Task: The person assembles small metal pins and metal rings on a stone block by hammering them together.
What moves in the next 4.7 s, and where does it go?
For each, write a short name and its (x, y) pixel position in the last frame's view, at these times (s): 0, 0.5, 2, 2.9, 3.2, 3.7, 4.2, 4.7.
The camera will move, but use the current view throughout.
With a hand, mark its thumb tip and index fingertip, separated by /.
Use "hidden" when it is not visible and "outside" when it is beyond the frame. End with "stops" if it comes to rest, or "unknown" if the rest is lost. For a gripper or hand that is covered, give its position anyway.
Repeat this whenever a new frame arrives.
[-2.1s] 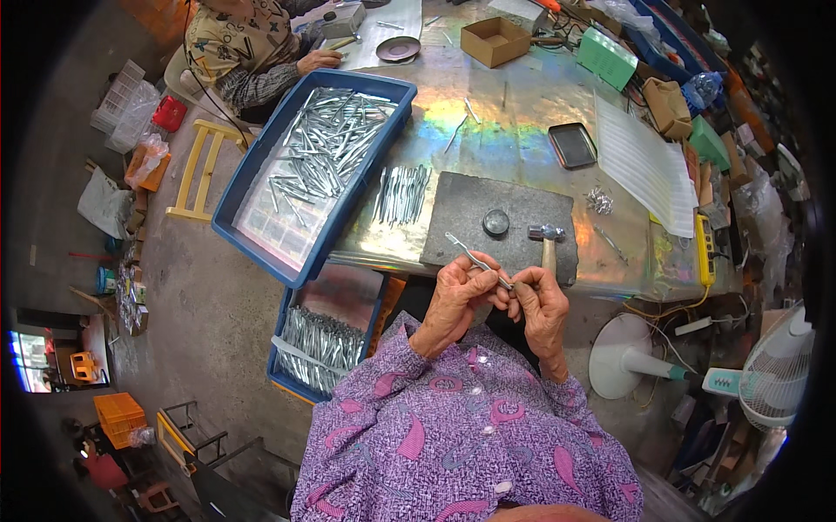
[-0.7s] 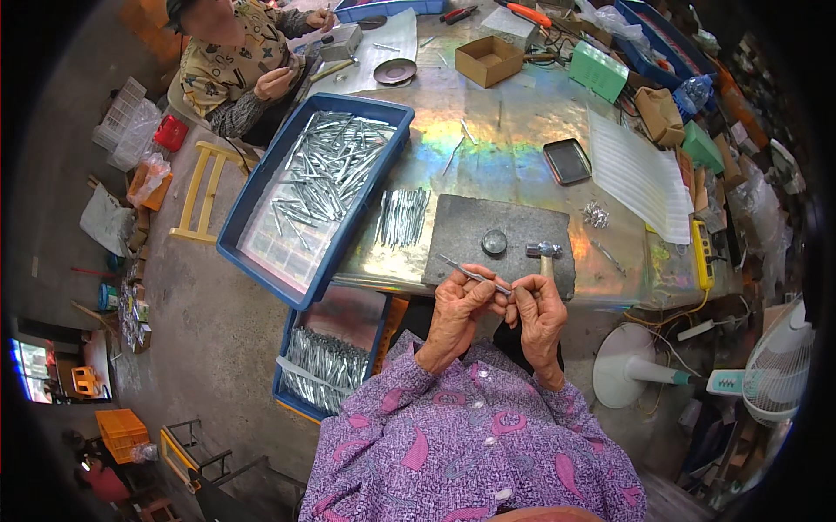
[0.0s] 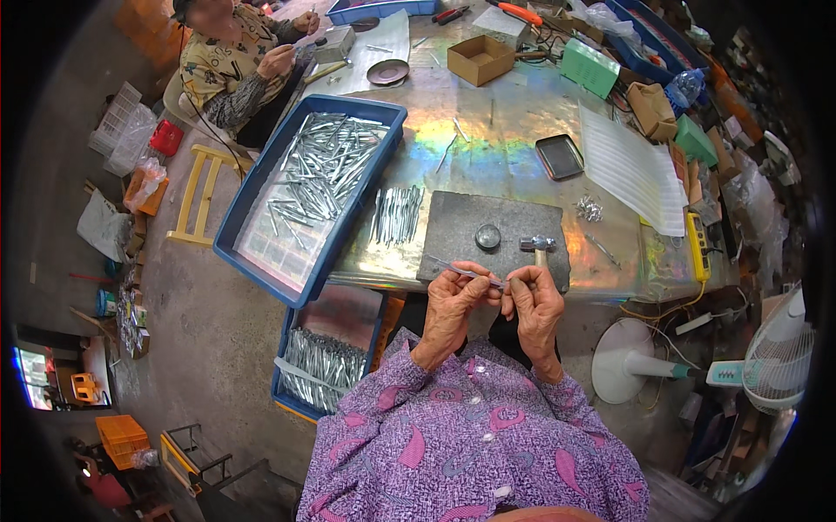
left hand: (481, 278)/(485, 272) (497, 285)/(500, 277) (494, 290)/(497, 282) (483, 277)/(485, 271) (488, 277)/(490, 270) (490, 272)/(492, 263) unknown

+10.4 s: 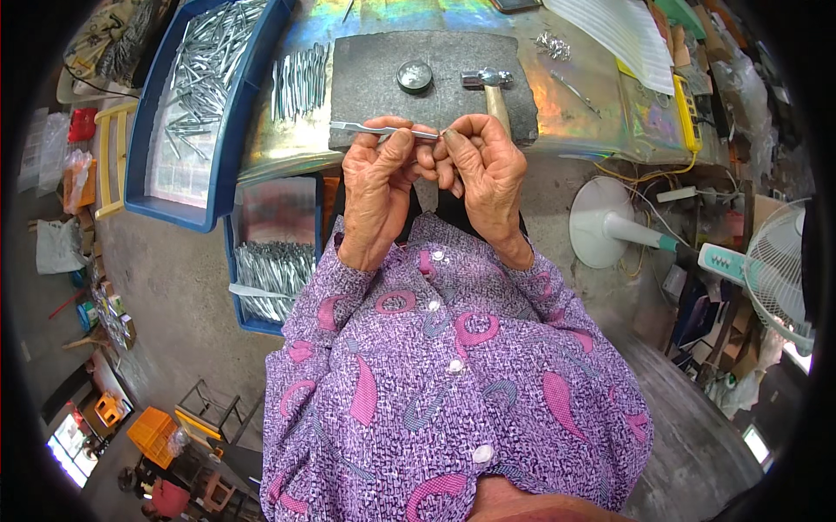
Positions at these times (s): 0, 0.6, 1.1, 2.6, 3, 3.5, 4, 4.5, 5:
slim metal pin with flat tip: (385, 130) (380, 133) (370, 131) (380, 48) (387, 47) (400, 50) (416, 56) stops
wooden-handled ball-peen hammer: (495, 104) (495, 104) (495, 104) (495, 104) (495, 104) (496, 114) (488, 51) outside (522, 24)
left hand: (399, 132)/(406, 123) (394, 137)/(399, 126) (402, 135)/(405, 128) (403, 53)/(403, 54) (407, 53)/(407, 54) (413, 55)/(412, 56) (416, 62)/(412, 63) (412, 63)/(410, 59) (419, 61)/(414, 54)
right hand: (451, 134)/(450, 136) (444, 136)/(439, 137) (434, 133)/(436, 138) (493, 123)/(485, 101) (505, 143)/(519, 143) (498, 141)/(506, 134) (502, 104)/(510, 72) (566, 37)/outside (534, 74)/(538, 65)

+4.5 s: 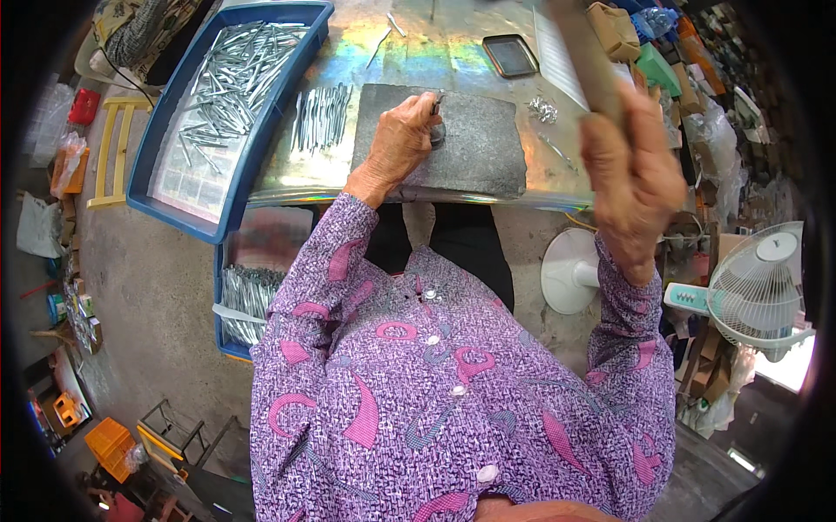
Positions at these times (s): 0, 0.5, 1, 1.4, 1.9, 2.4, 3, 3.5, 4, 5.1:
slim metal pin with flat tip: (435, 107) (441, 107) (386, 92) (377, 97) (299, 112) hidden hidden hidden hidden hidden
wooden-handled ball-peen hammer: (594, 72) (537, 104) (509, 160) (497, 168) stops
left hand: (430, 116)/(430, 113) (437, 115)/(435, 108) (411, 99)/(415, 101) (389, 93)/(397, 96) (318, 133)/(307, 119) (346, 123)/(334, 107) (346, 109)/(314, 91) (337, 109)/(334, 78) (345, 109)/(331, 91) (339, 105)/(337, 99)
right hand: (573, 123)/(592, 89) (538, 141)/(540, 134) (511, 176)/(501, 190) (505, 181)/(489, 195) (498, 198)/(487, 217) (497, 199)/(490, 217) (495, 201)/(490, 217) (493, 202)/(487, 216) (511, 224)/(501, 219) (480, 237)/(480, 235)

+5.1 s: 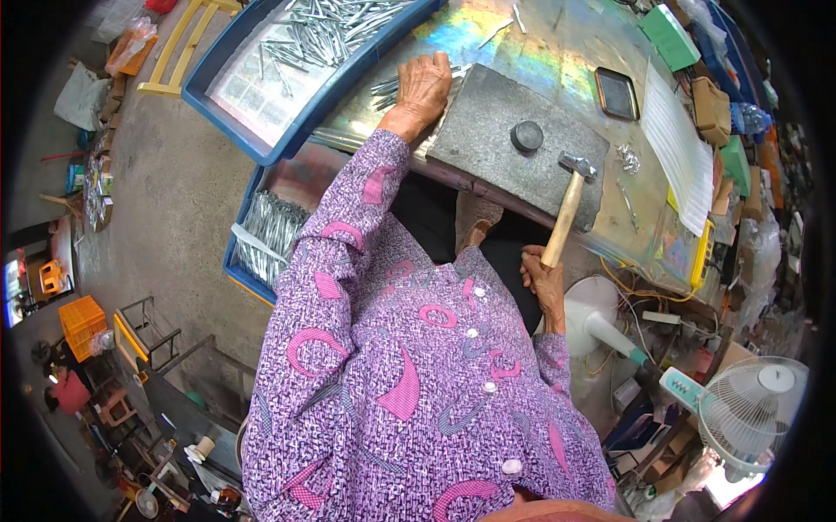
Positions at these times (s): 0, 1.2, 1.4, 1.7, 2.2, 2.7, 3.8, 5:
bunch of metal pins: (413, 86) (364, 60) (357, 67) (366, 62) (367, 71) (373, 71) (249, 259) (327, 205)
left hand: (436, 75)/(436, 67) (398, 66)/(372, 47) (397, 70)/(364, 48) (410, 67)/(376, 45) (410, 68)/(379, 49) (413, 69)/(399, 60) (269, 252)/(263, 248) (330, 188)/(323, 188)
right hand: (525, 255)/(525, 252) (528, 248)/(524, 249) (528, 248)/(525, 250) (528, 247)/(525, 252) (528, 247)/(526, 252) (530, 247)/(528, 254) (537, 246)/(533, 244) (541, 246)/(536, 248)

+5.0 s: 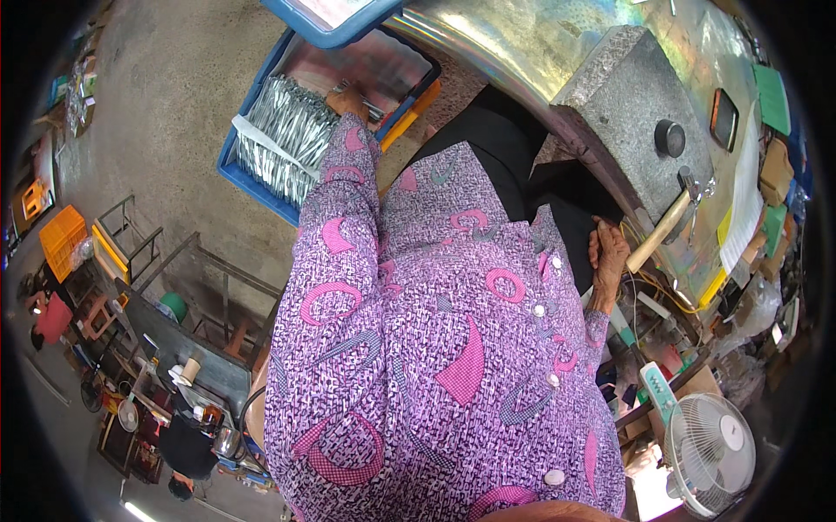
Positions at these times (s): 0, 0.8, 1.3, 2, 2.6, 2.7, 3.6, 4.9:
left hand: (360, 82)/(350, 81) (356, 88)/(328, 98) (363, 85)/(352, 79) (358, 86)/(349, 80) (354, 88)/(356, 75) (355, 86)/(356, 69) (384, 110)/(393, 97) (439, 81)/(453, 65)

